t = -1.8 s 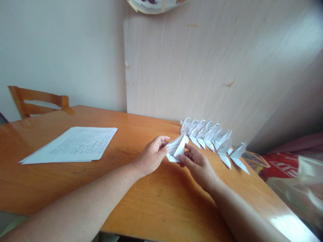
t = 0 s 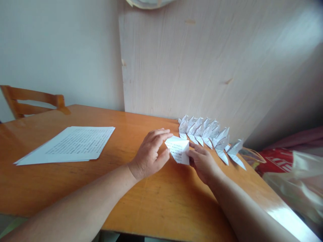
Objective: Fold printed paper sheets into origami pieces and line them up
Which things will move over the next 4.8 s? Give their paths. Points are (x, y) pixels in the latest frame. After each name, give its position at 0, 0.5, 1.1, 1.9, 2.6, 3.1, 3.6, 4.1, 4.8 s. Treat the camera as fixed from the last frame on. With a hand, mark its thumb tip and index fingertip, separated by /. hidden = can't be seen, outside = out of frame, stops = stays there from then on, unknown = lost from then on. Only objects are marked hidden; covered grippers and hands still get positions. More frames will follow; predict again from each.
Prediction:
partly folded printed paper: (179, 149) (175, 143) (174, 153) (173, 156) (173, 153) (174, 151) (174, 158) (172, 162) (172, 162)
left hand: (169, 151)/(175, 137) (170, 147)/(170, 148) (171, 149)/(171, 147) (172, 151)/(170, 151) (168, 148)/(171, 148) (172, 151)/(173, 149) (162, 159)/(168, 161) (157, 165)/(163, 171) (160, 160)/(164, 162)
right hand: (185, 152)/(183, 142) (191, 143)/(188, 141) (183, 152)/(183, 152) (182, 153)/(184, 153) (183, 158)/(180, 151) (184, 151)/(184, 153) (187, 164)/(182, 164) (185, 171)/(181, 172) (186, 166)/(179, 165)

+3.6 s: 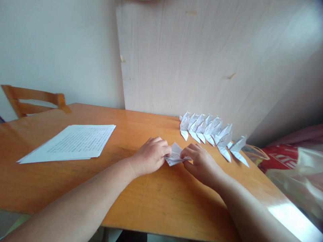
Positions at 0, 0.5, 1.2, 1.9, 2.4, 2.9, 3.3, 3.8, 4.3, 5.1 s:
left hand: (163, 156)/(169, 159) (158, 162)/(164, 169) (161, 157)/(165, 159) (164, 150)/(166, 150) (162, 156)/(166, 152) (162, 158)/(168, 162) (159, 158)/(167, 162) (161, 162)/(166, 161) (163, 158)/(168, 155) (163, 158)/(169, 160)
right hand: (188, 161)/(183, 161) (186, 168)/(182, 170) (188, 163)/(180, 162) (189, 154)/(184, 154) (186, 159)/(182, 156) (183, 163)/(177, 161) (179, 170)/(175, 166) (180, 168)/(178, 169) (180, 162)/(178, 161) (185, 158)/(185, 157)

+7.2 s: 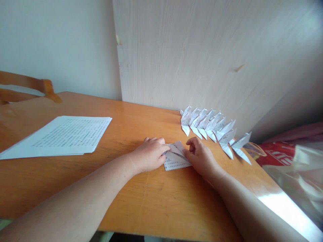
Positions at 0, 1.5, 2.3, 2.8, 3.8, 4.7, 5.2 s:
partly folded printed paper: (176, 157) (175, 156) (173, 161) stops
left hand: (165, 154)/(171, 154) (167, 156)/(170, 156) (167, 156)/(163, 159) (169, 156)/(165, 162) (169, 158)/(172, 160) (173, 162)/(172, 161) (173, 163)/(172, 161)
right hand: (186, 150)/(186, 146) (183, 153)/(177, 145) (182, 161)/(182, 159) (180, 162)/(176, 162) (179, 166)/(174, 160) (178, 173)/(174, 163) (179, 174)/(173, 170)

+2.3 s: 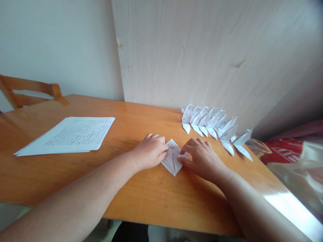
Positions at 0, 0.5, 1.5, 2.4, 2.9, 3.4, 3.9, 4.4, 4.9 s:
left hand: (167, 153)/(164, 156) (169, 153)/(166, 158) (169, 154)/(172, 157) (173, 159)/(173, 158) (173, 159)/(172, 158) (172, 160)/(174, 157) (172, 161)/(173, 158) (172, 162)/(175, 156) (170, 162)/(175, 156)
right hand: (181, 158)/(182, 156) (180, 158)/(176, 159) (178, 162)/(174, 157) (178, 169)/(174, 159) (178, 170)/(173, 166) (178, 184)/(174, 178) (184, 160)/(186, 168) (176, 171)/(171, 170) (195, 152)/(185, 146)

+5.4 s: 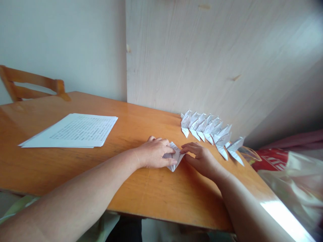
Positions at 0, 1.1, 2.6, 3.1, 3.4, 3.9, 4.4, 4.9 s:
partly folded printed paper: (175, 157) (173, 162) (172, 151) (177, 146) (179, 147) (174, 157) (174, 157) (174, 155)
left hand: (177, 164)/(176, 156) (182, 153)/(180, 149) (173, 147)/(171, 139) (172, 131)/(173, 134) (176, 144)/(177, 142) (163, 158)/(168, 160) (162, 159)/(167, 163) (163, 159)/(165, 163)
right hand: (188, 156)/(180, 155) (185, 150)/(180, 139) (180, 157)/(176, 153) (184, 150)/(182, 152) (185, 152)/(181, 150) (184, 165)/(178, 162) (181, 170)/(175, 169) (179, 160)/(182, 166)

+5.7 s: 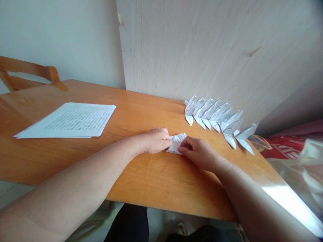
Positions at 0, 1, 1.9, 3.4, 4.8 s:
partly folded printed paper: (176, 144) (181, 144) (181, 145) (182, 145) (185, 145)
left hand: (171, 143)/(166, 151) (172, 147)/(169, 145) (172, 147)/(169, 145) (170, 145)/(177, 144) (175, 151)/(186, 156)
right hand: (182, 149)/(184, 152) (193, 145)/(196, 150) (195, 155)/(198, 158) (194, 155)/(198, 158) (194, 155)/(197, 154)

